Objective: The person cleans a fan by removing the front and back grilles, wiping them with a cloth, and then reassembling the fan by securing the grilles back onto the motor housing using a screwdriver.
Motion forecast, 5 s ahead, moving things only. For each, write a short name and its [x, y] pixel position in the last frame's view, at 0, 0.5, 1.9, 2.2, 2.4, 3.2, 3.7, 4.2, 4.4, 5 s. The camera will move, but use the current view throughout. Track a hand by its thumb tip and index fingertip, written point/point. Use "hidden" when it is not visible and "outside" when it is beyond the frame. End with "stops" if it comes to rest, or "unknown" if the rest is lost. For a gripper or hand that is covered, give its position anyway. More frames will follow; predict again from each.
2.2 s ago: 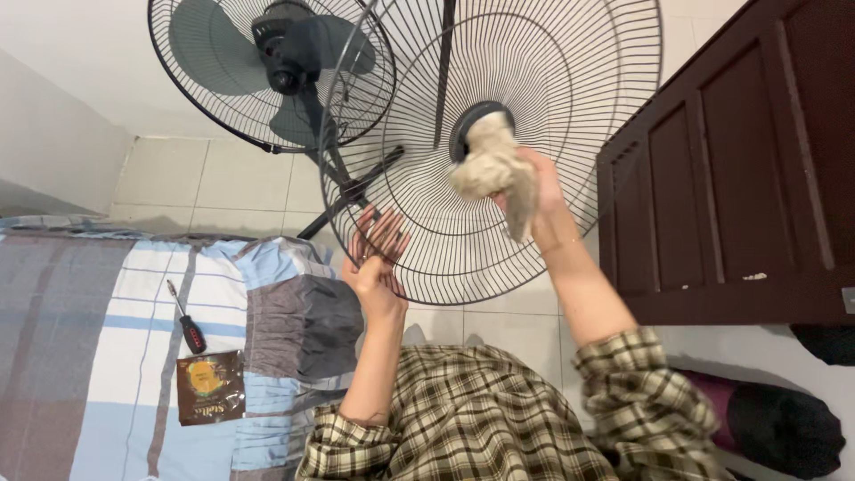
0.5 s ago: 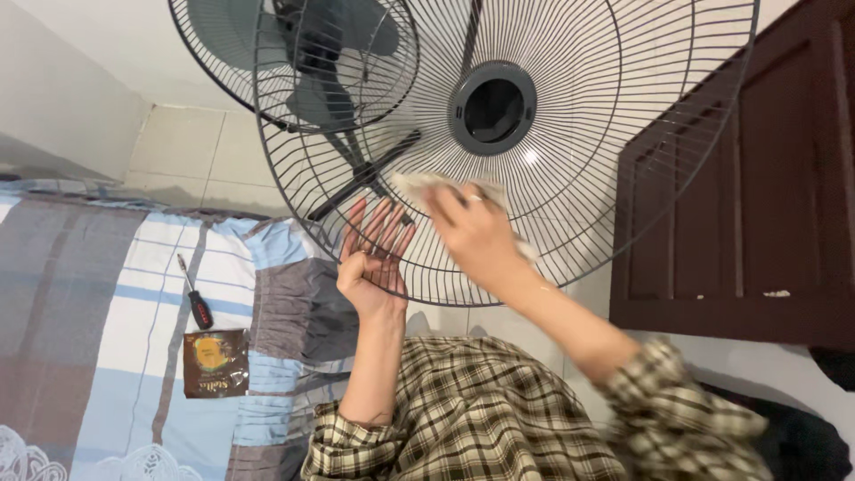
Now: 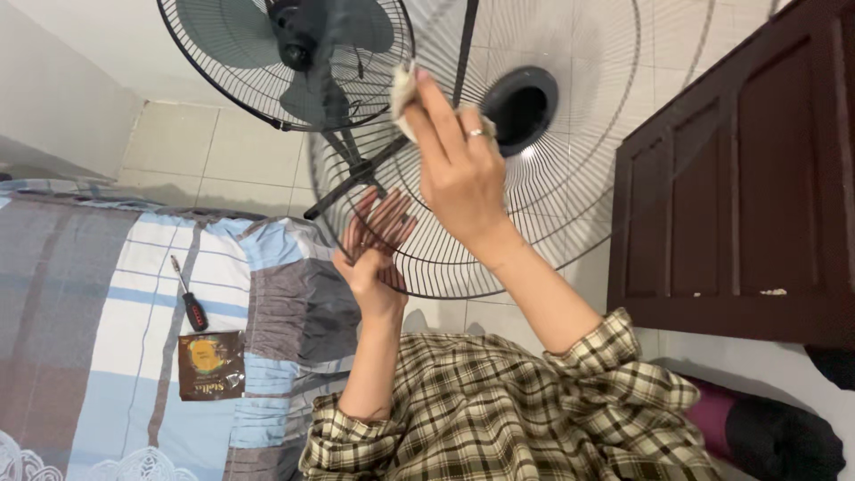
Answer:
round black wire front fan grille: [516, 112] [489, 83] [543, 138] [508, 128] [487, 107] [426, 96] [426, 124] [477, 171] [468, 169] [590, 172]
dirty off-white cloth: [417, 104] [494, 190] [465, 2] [542, 90] [569, 120] [477, 185] [503, 192] [386, 246] [449, 265] [581, 208]
left hand: [380, 254]/[370, 192] [360, 234]/[348, 173] [383, 253]/[382, 195] [367, 253]/[362, 192] [358, 241]/[347, 182] [335, 255]/[311, 197] [349, 272]/[325, 220] [385, 300]/[372, 253] [382, 316]/[362, 262] [453, 290]/[447, 249]
right hand: [434, 156]/[416, 119] [491, 217]/[469, 184] [440, 46]/[434, 22] [655, 31]/[653, 16] [581, 150]/[575, 132] [490, 204]/[477, 192] [518, 204]/[496, 197] [410, 276]/[388, 256] [476, 282]/[450, 271] [635, 182]/[600, 147]

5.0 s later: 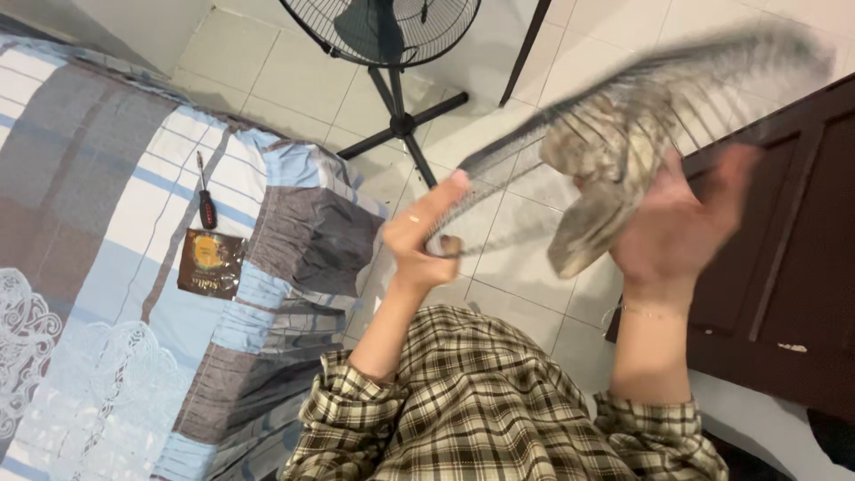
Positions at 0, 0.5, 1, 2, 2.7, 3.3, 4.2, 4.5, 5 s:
round black wire front fan grille: [621, 134] [579, 192] [576, 137] [515, 102] [516, 104] [505, 104] [492, 146] [480, 160] [512, 188]
dirty off-white cloth: [601, 174] [606, 229] [659, 240] [525, 147] [514, 185] [598, 193] [605, 249] [600, 232] [442, 244]
left hand: [447, 232]/[451, 185] [468, 232]/[492, 192] [412, 200]/[440, 183] [367, 141]/[429, 139] [353, 149]/[415, 147] [331, 158]/[391, 156] [298, 196]/[349, 205] [287, 203]/[342, 221] [341, 194]/[388, 207]
right hand: [666, 152]/[641, 112] [620, 206]/[621, 192] [664, 257]/[654, 202] [499, 180]/[525, 138] [520, 218]/[514, 178] [592, 211]/[593, 186] [644, 203]/[615, 208] [636, 198]/[605, 194] [446, 260]/[439, 236]

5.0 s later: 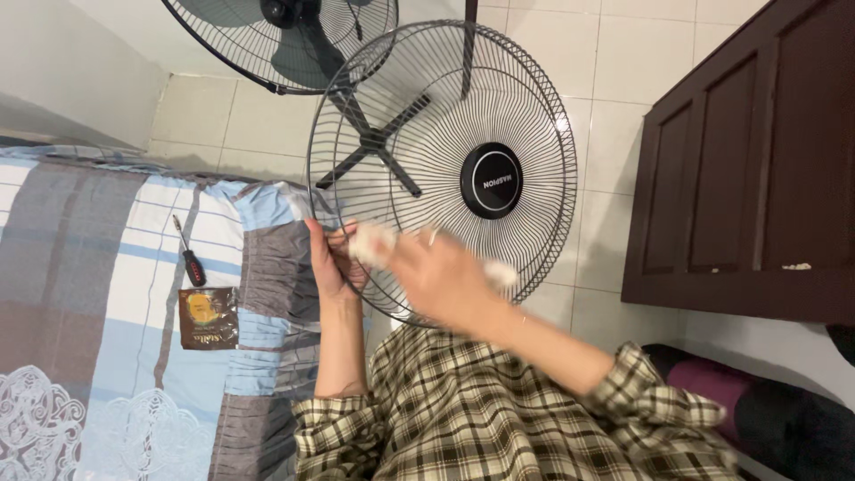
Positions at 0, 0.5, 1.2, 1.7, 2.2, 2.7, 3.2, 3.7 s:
round black wire front fan grille: [470, 179] [437, 165] [430, 174] [346, 188] outside [30, 344] [41, 320] [41, 320]
dirty off-white cloth: [394, 251] [568, 176] [582, 211] [500, 206] [252, 217] [266, 277] [251, 282] [401, 185]
screwdriver with black and red handle: [188, 254] [188, 254] [188, 254] [188, 254] [188, 254] [188, 254] [192, 237] [373, 102]
left hand: [305, 225]/[353, 227] [269, 245]/[317, 241] [243, 268]/[290, 284] [184, 294]/[218, 297] outside [151, 343]/[142, 364] [142, 319]/[146, 323] [300, 121]/[316, 134]
right hand: [403, 266]/[388, 245] [566, 155]/[563, 153] [582, 157]/[569, 146] [484, 161]/[479, 155] [211, 189]/[221, 203] [236, 261]/[254, 263] [226, 268]/[245, 270] [386, 151]/[389, 149]

